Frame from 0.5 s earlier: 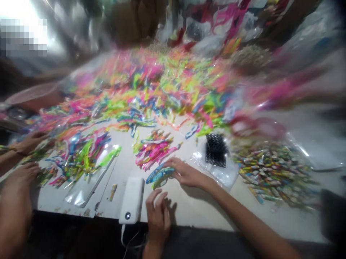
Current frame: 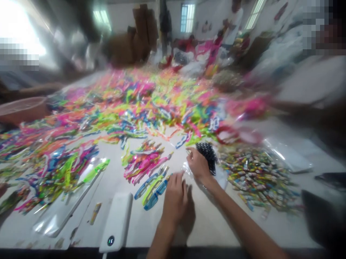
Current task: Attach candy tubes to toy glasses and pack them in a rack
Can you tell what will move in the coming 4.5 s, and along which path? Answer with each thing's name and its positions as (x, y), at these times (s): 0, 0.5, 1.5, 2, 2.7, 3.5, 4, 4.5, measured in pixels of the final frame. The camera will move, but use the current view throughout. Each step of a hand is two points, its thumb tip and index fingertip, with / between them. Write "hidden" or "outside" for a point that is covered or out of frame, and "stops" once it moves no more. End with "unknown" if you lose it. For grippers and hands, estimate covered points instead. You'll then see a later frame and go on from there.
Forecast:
blue toy glasses with white arms: (182, 140) (185, 134) (206, 235) (208, 215) (205, 214) (202, 219) (140, 193) (140, 193)
left hand: (183, 181)/(186, 171) (190, 144)/(187, 145) (198, 241)/(211, 229) (207, 217)/(216, 207) (205, 219)/(211, 212) (202, 220)/(208, 213) (161, 186)/(164, 176) (214, 228)/(227, 221)
right hand: (190, 155)/(187, 152) (219, 197)/(211, 194) (222, 228)/(213, 223) (225, 210)/(218, 205) (216, 214)/(211, 206) (212, 218)/(208, 215) (273, 215)/(257, 196) (249, 202)/(242, 191)

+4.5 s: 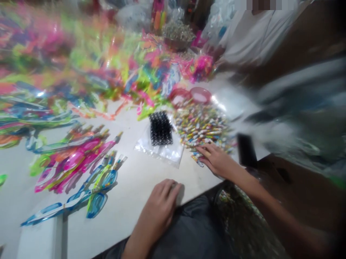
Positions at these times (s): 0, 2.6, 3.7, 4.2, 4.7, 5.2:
neon yellow toy glasses: hidden hidden hidden (118, 135) (135, 180) (127, 195)
pink toy glasses with white arms: hidden hidden (139, 110) (139, 118) stops
bunch of white-capped candy tubes: hidden hidden (203, 153) (184, 168) (197, 171) (186, 185)
left hand: (171, 196)/(182, 184) (196, 181)/(207, 171) (147, 114)/(143, 112) (125, 149)/(130, 143) (155, 176)/(150, 174) (155, 189)/(150, 189)

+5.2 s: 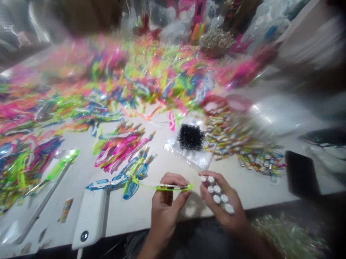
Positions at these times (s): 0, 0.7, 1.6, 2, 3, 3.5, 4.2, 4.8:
neon yellow toy glasses: (162, 186) (153, 199) (150, 186) (136, 186) (122, 166) stops
pink toy glasses with white arms: (172, 120) (172, 120) (172, 120) (172, 120) (167, 120) (151, 152) (146, 160) (149, 165)
bunch of white-capped candy tubes: (218, 195) (212, 209) (194, 198) (174, 185) (179, 178) (182, 174) (182, 193) (196, 196)
left hand: (188, 188)/(184, 187) (182, 199)/(177, 199) (170, 185)/(167, 187) (156, 178)/(151, 180) (126, 163)/(132, 157) (133, 162)/(140, 151) (148, 192)/(140, 177) (165, 200)/(168, 181)
right hand: (203, 187)/(203, 180) (196, 195)/(191, 190) (184, 194)/(177, 186) (166, 187)/(157, 180) (172, 128)/(175, 131) (194, 173)/(172, 161) (180, 185)/(171, 181) (181, 183)/(180, 182)

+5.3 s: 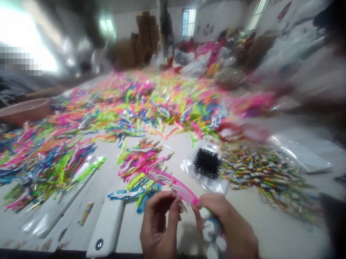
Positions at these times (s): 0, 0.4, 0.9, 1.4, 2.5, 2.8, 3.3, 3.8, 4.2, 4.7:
pink toy glasses with white arms: (172, 185) (170, 187) (174, 179) (180, 183) (208, 215) (208, 217) (200, 217) (204, 228) (208, 234) (204, 235)
bunch of white-capped candy tubes: (212, 232) (201, 234) (199, 230) (218, 213) (245, 234) (247, 228) (241, 226) (231, 228) (230, 231) (231, 228)
left hand: (177, 197)/(170, 194) (174, 192)/(158, 184) (174, 193)/(165, 183) (176, 205)/(187, 193) (198, 229)/(204, 226) (201, 235)/(207, 230) (197, 228)/(202, 227) (205, 224)/(205, 228) (207, 224)/(203, 217) (202, 219)/(199, 218)
right hand: (203, 214)/(198, 210) (200, 219)/(189, 212) (201, 218)/(189, 210) (198, 207)/(197, 202) (219, 237)/(217, 224) (223, 238)/(221, 225) (217, 233)/(216, 221) (209, 220)/(208, 214) (205, 225)/(205, 218) (205, 219)/(204, 215)

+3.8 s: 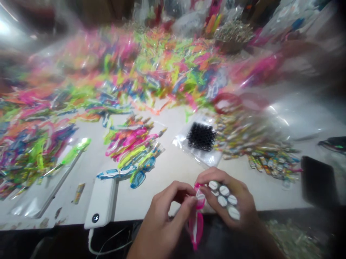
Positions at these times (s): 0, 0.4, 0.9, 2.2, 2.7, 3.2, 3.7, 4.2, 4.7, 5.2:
pink toy glasses with white arms: (198, 214) (202, 224) (197, 225) (195, 234) (193, 235) (189, 233) (194, 236) (190, 233) (184, 219) (180, 215)
bunch of white-capped candy tubes: (224, 198) (224, 202) (224, 199) (219, 208) (216, 207) (211, 209) (214, 214) (206, 212) (198, 199) (198, 200)
left hand: (197, 197)/(197, 199) (200, 197)/(196, 189) (195, 194)/(191, 192) (193, 196)/(192, 197) (190, 195)/(189, 201) (189, 198)/(185, 203) (191, 199)/(185, 205) (190, 194)/(182, 199) (182, 187)/(176, 181) (183, 187)/(176, 185)
right hand: (202, 191)/(200, 187) (198, 197)/(198, 192) (198, 192)/(197, 189) (196, 204)/(194, 197) (194, 208)/(195, 201) (196, 209)/(193, 201) (201, 220)/(197, 205) (198, 212)/(193, 205) (190, 205)/(187, 194) (190, 204)/(185, 193)

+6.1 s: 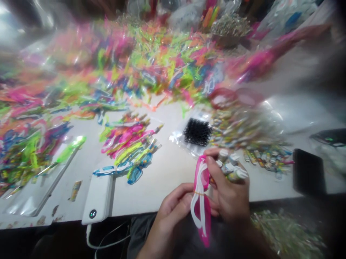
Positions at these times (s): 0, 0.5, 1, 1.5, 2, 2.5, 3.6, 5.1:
pink toy glasses with white arms: (202, 198) (205, 206) (192, 189) (172, 171) (179, 178) (181, 179) (141, 188) (124, 149)
bunch of white-capped candy tubes: (231, 166) (228, 167) (245, 164) (198, 194) (204, 183) (205, 183) (210, 185) hidden
left hand: (193, 192)/(203, 191) (199, 213)/(210, 202) (193, 197)/(195, 185) (179, 184)/(178, 171) (184, 189)/(182, 173) (185, 188)/(185, 173) (169, 186)/(169, 185) (135, 150)/(140, 147)
right hand: (206, 158)/(208, 156) (205, 159)/(204, 159) (214, 157)/(215, 156) (179, 192)/(178, 181) (180, 195)/(185, 185) (186, 185)/(187, 187) (190, 178)/(187, 175) (175, 115)/(180, 115)

